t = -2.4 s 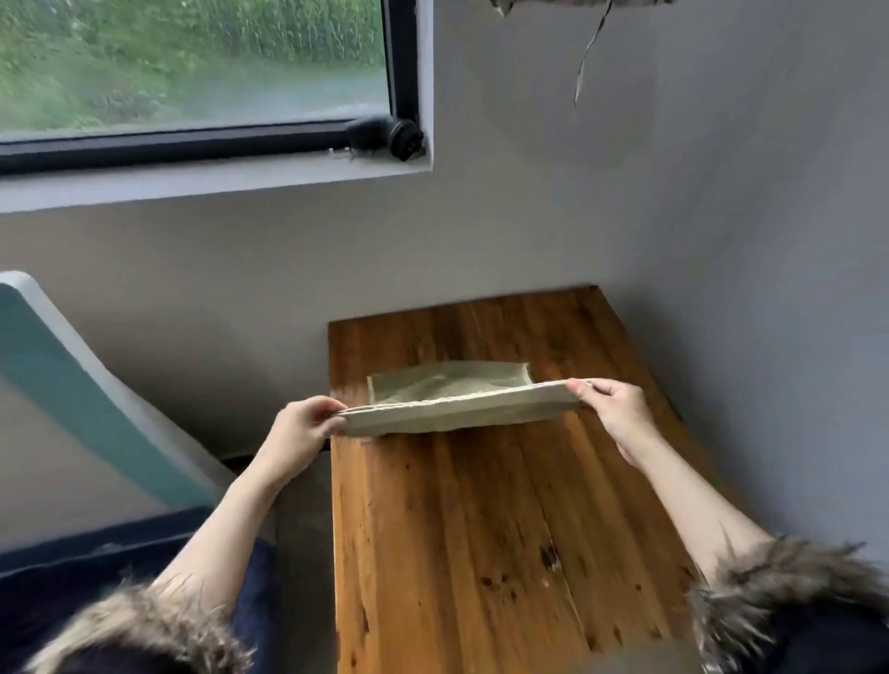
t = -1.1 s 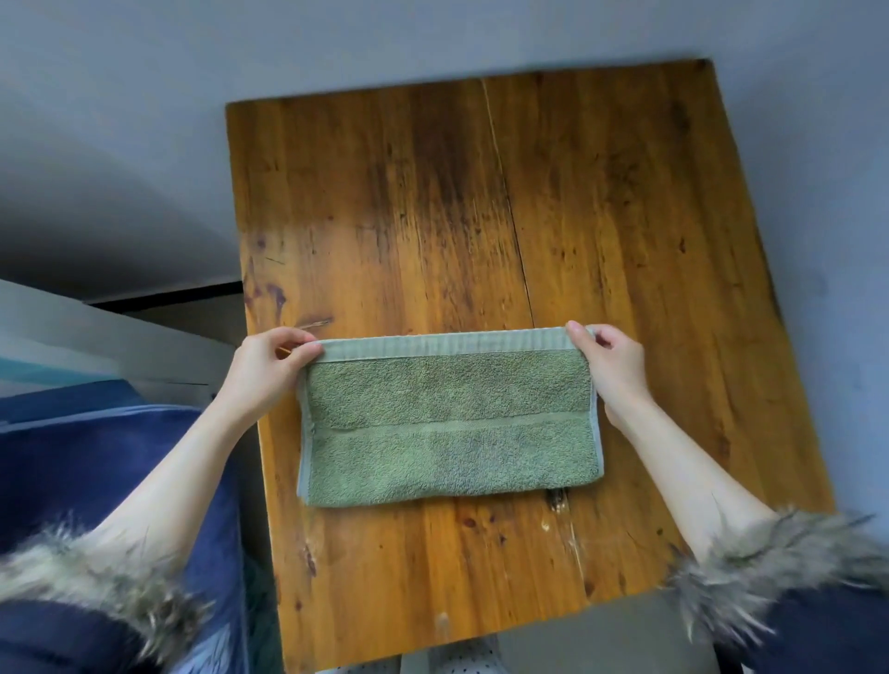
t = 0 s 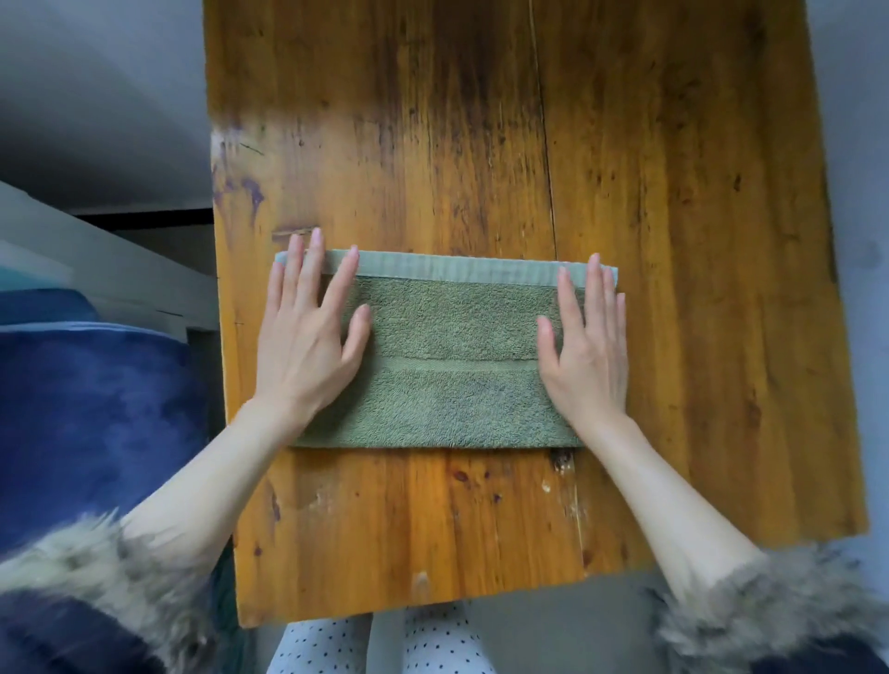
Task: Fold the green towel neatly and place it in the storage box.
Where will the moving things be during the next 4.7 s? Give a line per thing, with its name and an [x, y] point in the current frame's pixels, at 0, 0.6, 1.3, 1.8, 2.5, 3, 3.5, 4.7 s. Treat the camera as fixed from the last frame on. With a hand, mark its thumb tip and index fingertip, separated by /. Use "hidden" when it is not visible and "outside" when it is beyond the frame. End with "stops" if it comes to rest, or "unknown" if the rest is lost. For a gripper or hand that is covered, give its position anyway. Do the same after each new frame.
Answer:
green towel: [447, 353] [447, 353] [420, 313] [389, 280] [480, 288] [484, 293] [493, 295] [490, 298]
left hand: [361, 304]/[349, 249] [293, 334]/[277, 300] [264, 263]/[253, 269] [235, 221]/[237, 221] [515, 288]/[510, 275] [550, 298]/[540, 294] [460, 321]/[451, 267] [492, 279]/[500, 224]
right hand: [544, 315]/[566, 266] [460, 348]/[468, 292] [404, 331]/[421, 278] [397, 293]/[414, 240] [564, 359]/[545, 341] [566, 352]/[542, 343] [542, 331]/[548, 341] [526, 272]/[538, 229]

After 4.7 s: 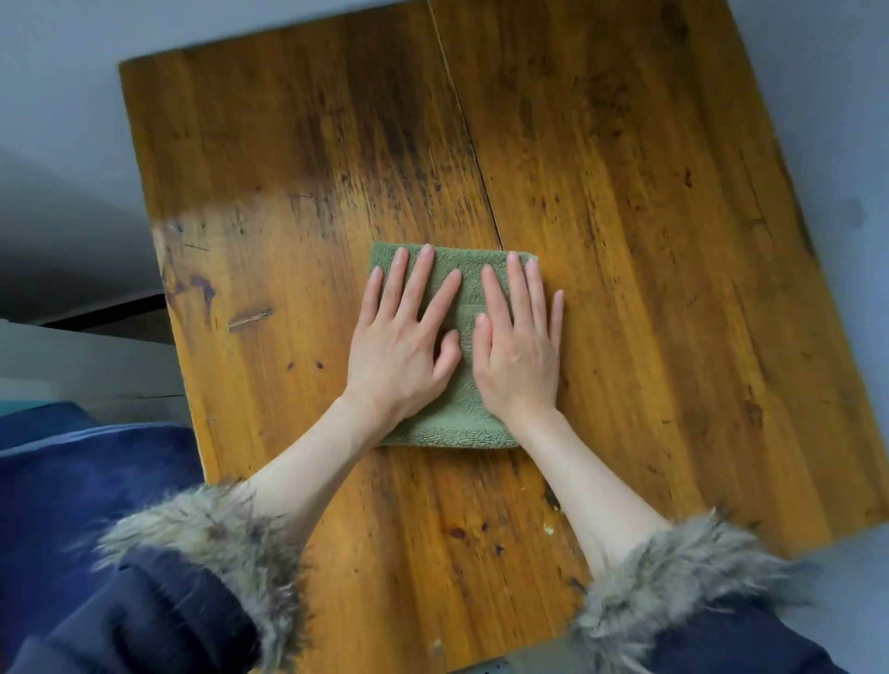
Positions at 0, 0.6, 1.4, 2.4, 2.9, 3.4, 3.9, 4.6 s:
green towel: [457, 347] [457, 347] [448, 347] [415, 475] outside outside outside outside
left hand: [451, 328]/[450, 271] [437, 378]/[437, 326] [379, 315]/[395, 319] [322, 498]/[319, 460] outside outside outside outside
right hand: [483, 315]/[489, 268] [473, 379]/[483, 328] [499, 331]/[509, 333] [481, 448]/[475, 423] outside outside outside outside

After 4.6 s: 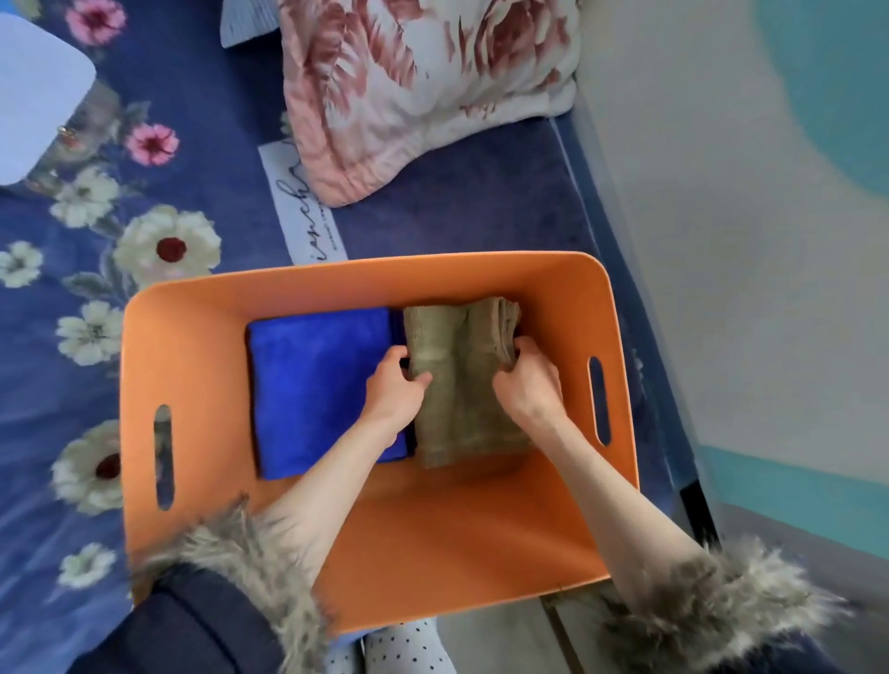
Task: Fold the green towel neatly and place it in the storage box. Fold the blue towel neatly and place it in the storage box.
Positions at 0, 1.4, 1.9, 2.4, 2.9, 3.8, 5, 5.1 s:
left hand: [428, 369]/[413, 346] [444, 409]/[435, 326] [456, 397]/[462, 276] unknown
right hand: [504, 369]/[506, 341] [481, 393]/[479, 322] [571, 414]/[645, 302] unknown

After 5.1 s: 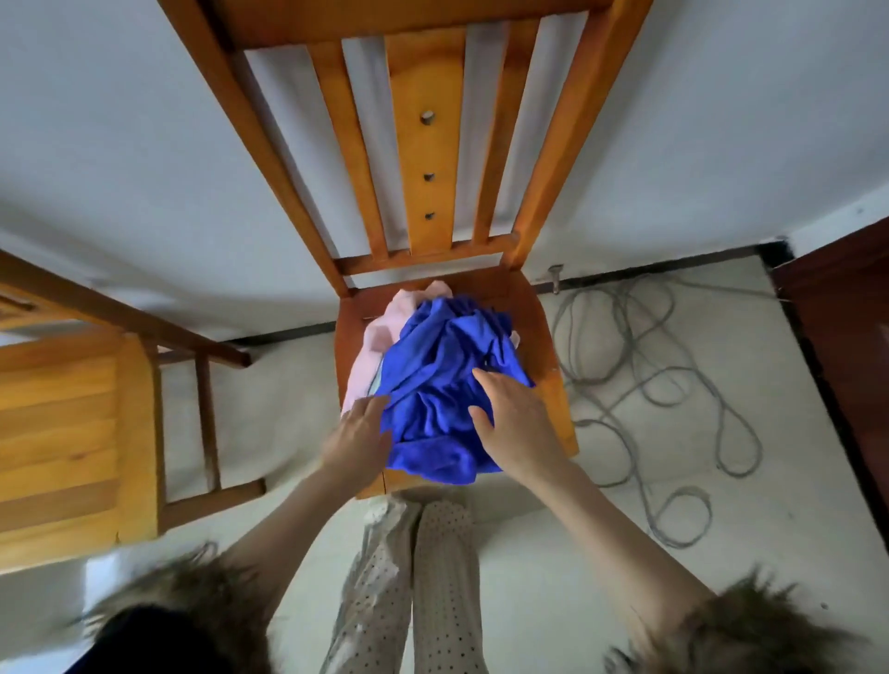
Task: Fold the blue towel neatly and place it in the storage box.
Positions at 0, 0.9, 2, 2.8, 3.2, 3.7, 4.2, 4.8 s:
blue towel: [444, 386] [438, 389] [417, 395] [447, 381] [388, 288] hidden hidden hidden
left hand: [383, 432]/[385, 397] [385, 384]/[381, 366] [350, 361]/[365, 357] [404, 354]/[407, 335] [216, 266]/[239, 218] unknown
right hand: [471, 400]/[475, 362] [436, 353]/[440, 359] [420, 404]/[427, 361] [439, 306]/[423, 279] [410, 71]/outside unknown

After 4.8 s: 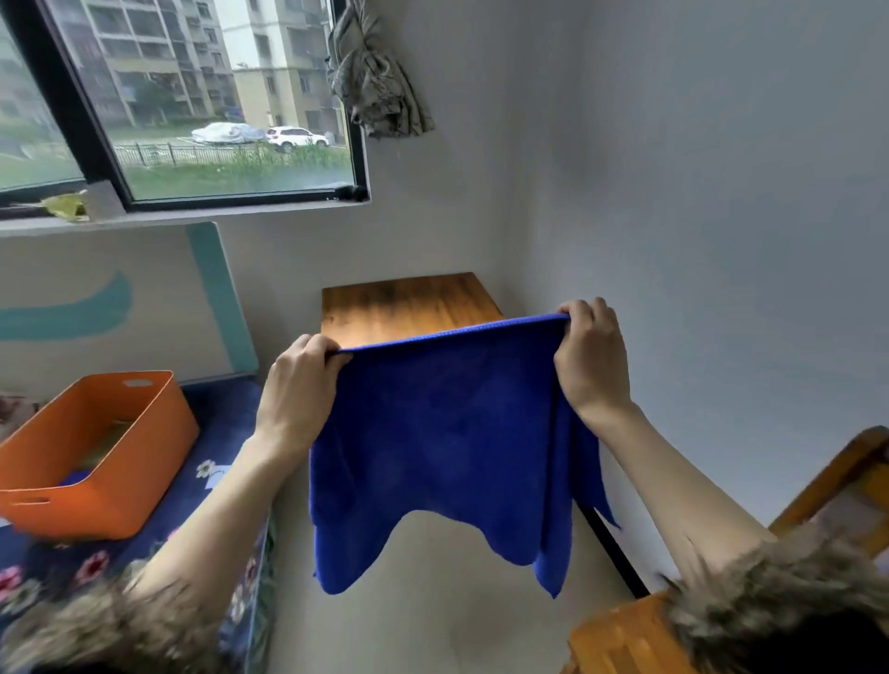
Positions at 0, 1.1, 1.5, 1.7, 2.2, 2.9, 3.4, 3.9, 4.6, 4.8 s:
blue towel: [447, 424] [397, 312] [407, 312] [406, 320] [403, 331] [388, 326] [397, 342] [397, 342] [402, 329] [402, 331]
left hand: [336, 349]/[335, 351] [338, 303]/[340, 305] [351, 295]/[357, 297] [357, 297]/[361, 300] [362, 316]/[362, 314] [326, 315]/[329, 316] [343, 327]/[337, 322] [389, 335]/[389, 326] [438, 336]/[438, 332] [439, 336]/[438, 332]
right hand: [583, 329]/[567, 307] [478, 274]/[475, 277] [464, 267]/[463, 270] [459, 275]/[459, 278] [425, 303]/[430, 301] [384, 341]/[393, 334] [384, 341]/[393, 334] [410, 328]/[412, 323] [490, 310]/[492, 314] [502, 307]/[507, 310]

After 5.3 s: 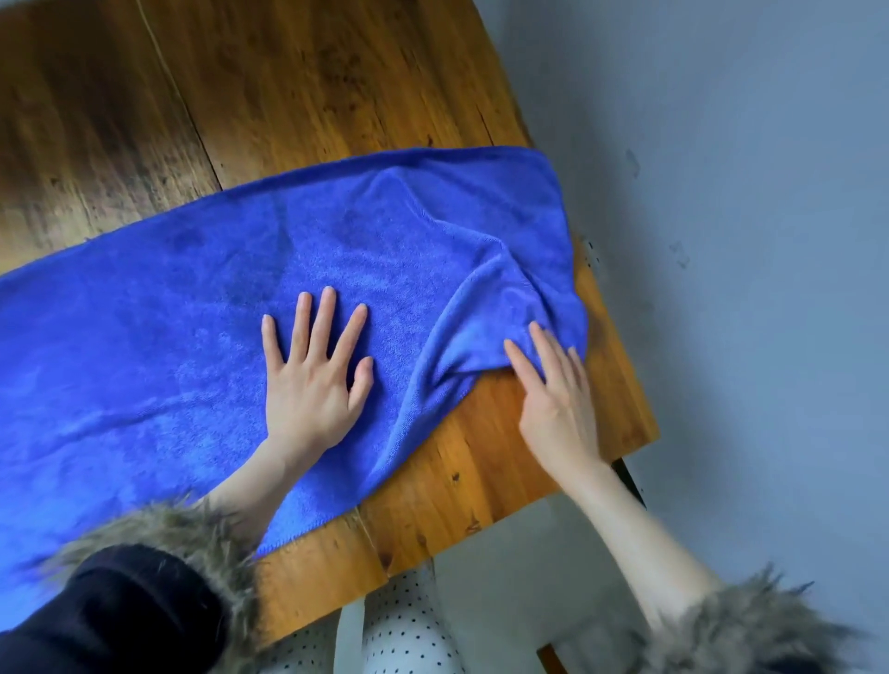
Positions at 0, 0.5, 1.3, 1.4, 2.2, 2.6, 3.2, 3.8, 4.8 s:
blue towel: [236, 375] [252, 367] [281, 352] [290, 350] [379, 377] [396, 363] [218, 454] [284, 395] [209, 386]
left hand: [364, 358]/[355, 309] [363, 356]/[354, 309] [460, 308]/[475, 273] [502, 292]/[554, 253] [517, 118]/[525, 121] outside outside outside/[13, 399] outside
right hand: [541, 389]/[517, 343] [556, 377]/[568, 337] [640, 349]/[638, 342] [634, 344]/[628, 333] [783, 297]/[766, 281] outside [189, 594]/[169, 626] [154, 589]/[166, 590] [338, 539]/[334, 542]

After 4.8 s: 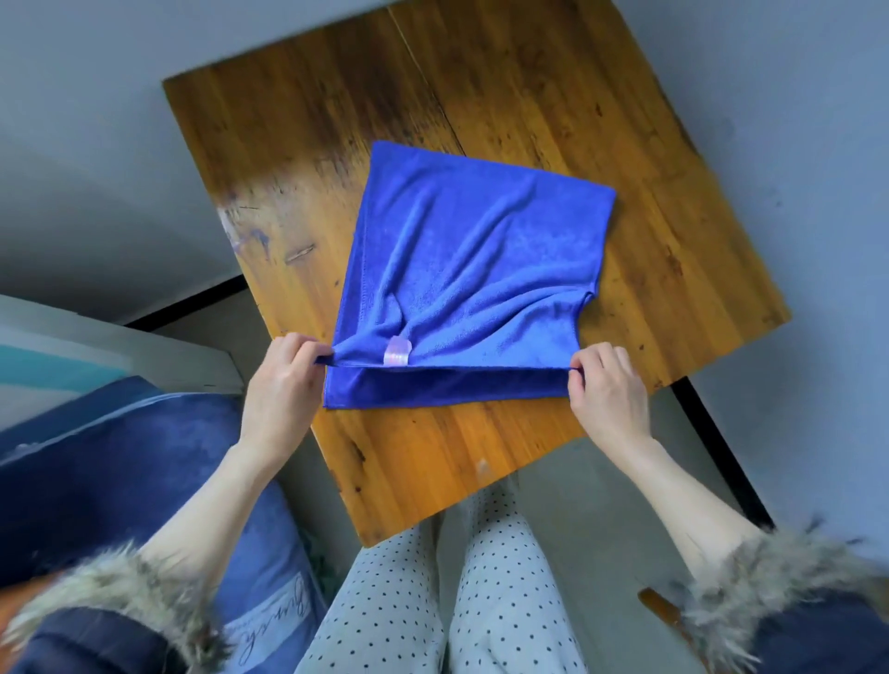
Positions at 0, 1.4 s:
left hand: [306, 368]/[323, 357] [352, 382]/[350, 399]
right hand: [583, 374]/[582, 374] [569, 404]/[570, 403]

